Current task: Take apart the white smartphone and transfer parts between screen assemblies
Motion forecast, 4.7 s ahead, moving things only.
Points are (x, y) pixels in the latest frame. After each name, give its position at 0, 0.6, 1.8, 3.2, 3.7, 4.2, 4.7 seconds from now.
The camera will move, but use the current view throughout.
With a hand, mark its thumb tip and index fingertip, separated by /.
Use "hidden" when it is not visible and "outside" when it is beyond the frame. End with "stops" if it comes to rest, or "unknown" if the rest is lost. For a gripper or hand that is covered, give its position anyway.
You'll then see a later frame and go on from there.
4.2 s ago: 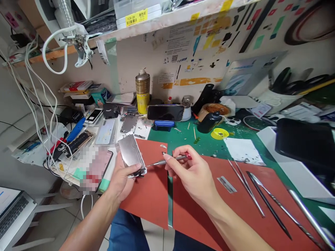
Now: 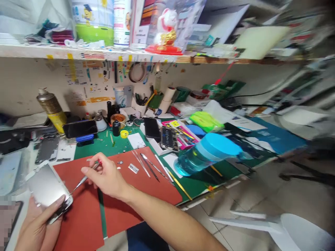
white smartphone screen assembly: hidden (51, 197) (75, 182) (64, 199) (65, 204) stops
red-capped precision screwdriver: (86, 178) (86, 183) (99, 168) (96, 173) (92, 174) stops
right hand: (83, 171)/(93, 168) (82, 176)/(93, 174) (99, 165)/(101, 162) (92, 166)/(99, 162) (90, 168)/(98, 166) (89, 169)/(97, 167) (86, 170)/(98, 172)

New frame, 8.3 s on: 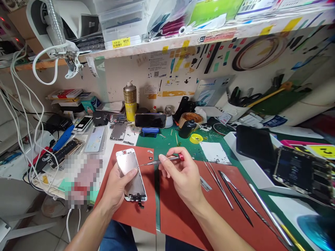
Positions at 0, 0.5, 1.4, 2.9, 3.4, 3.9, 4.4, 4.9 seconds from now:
white smartphone screen assembly: (131, 174) (131, 175) (131, 174) (140, 165) (133, 171) (134, 180) stops
red-capped precision screwdriver: (162, 161) (162, 161) (162, 160) (168, 157) (169, 155) (164, 156) stops
left hand: (136, 169)/(133, 160) (136, 169)/(132, 159) (135, 168)/(133, 158) (144, 156)/(142, 153) (136, 158)/(133, 155) (138, 162)/(134, 161) stops
right hand: (161, 157)/(168, 158) (159, 156)/(168, 158) (161, 153)/(169, 154) (170, 152)/(176, 150) (170, 149)/(177, 149) (163, 150)/(171, 153) (162, 150)/(170, 153) (160, 152)/(169, 155)

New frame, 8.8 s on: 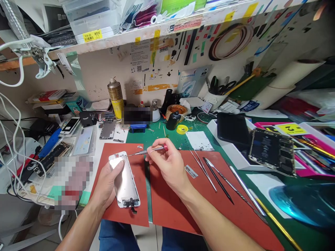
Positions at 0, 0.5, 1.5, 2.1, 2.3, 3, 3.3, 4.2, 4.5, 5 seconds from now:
red-capped precision screwdriver: (148, 151) (148, 151) (151, 151) (156, 152) (162, 166) (148, 165) stops
left hand: (125, 161)/(125, 160) (125, 161)/(125, 161) (126, 163)/(127, 161) (126, 163)/(126, 162) (128, 164)/(128, 164) (131, 165)/(131, 165) (131, 165)/(131, 165) (131, 166)/(131, 164) (129, 164)/(128, 166) (126, 164)/(126, 166)
right hand: (147, 147)/(154, 148) (147, 147)/(153, 147) (151, 148)/(157, 145) (157, 145)/(163, 141) (151, 145)/(153, 146) (140, 163)/(137, 168) (140, 163)/(139, 169) (141, 164)/(136, 167) (142, 163)/(140, 168) (146, 165)/(142, 169)

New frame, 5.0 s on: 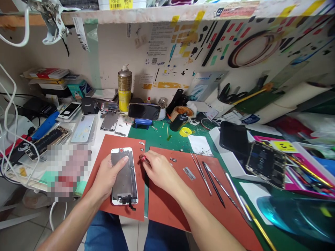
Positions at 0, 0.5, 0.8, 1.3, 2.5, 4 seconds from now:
white smartphone screen assembly: (124, 176) (124, 176) (124, 176) (123, 177) (128, 152) (122, 181)
red-capped precision screwdriver: (148, 163) (151, 160) (151, 160) (168, 157) (164, 167) (152, 161)
left hand: (128, 157)/(127, 159) (128, 157)/(127, 158) (129, 157)/(127, 158) (129, 158)/(127, 158) (92, 157)/(110, 147) (111, 160)/(130, 161)
right hand: (146, 160)/(141, 164) (148, 159)/(143, 162) (145, 157)/(144, 161) (154, 140)/(156, 160) (148, 148)/(147, 151) (139, 159)/(142, 165)

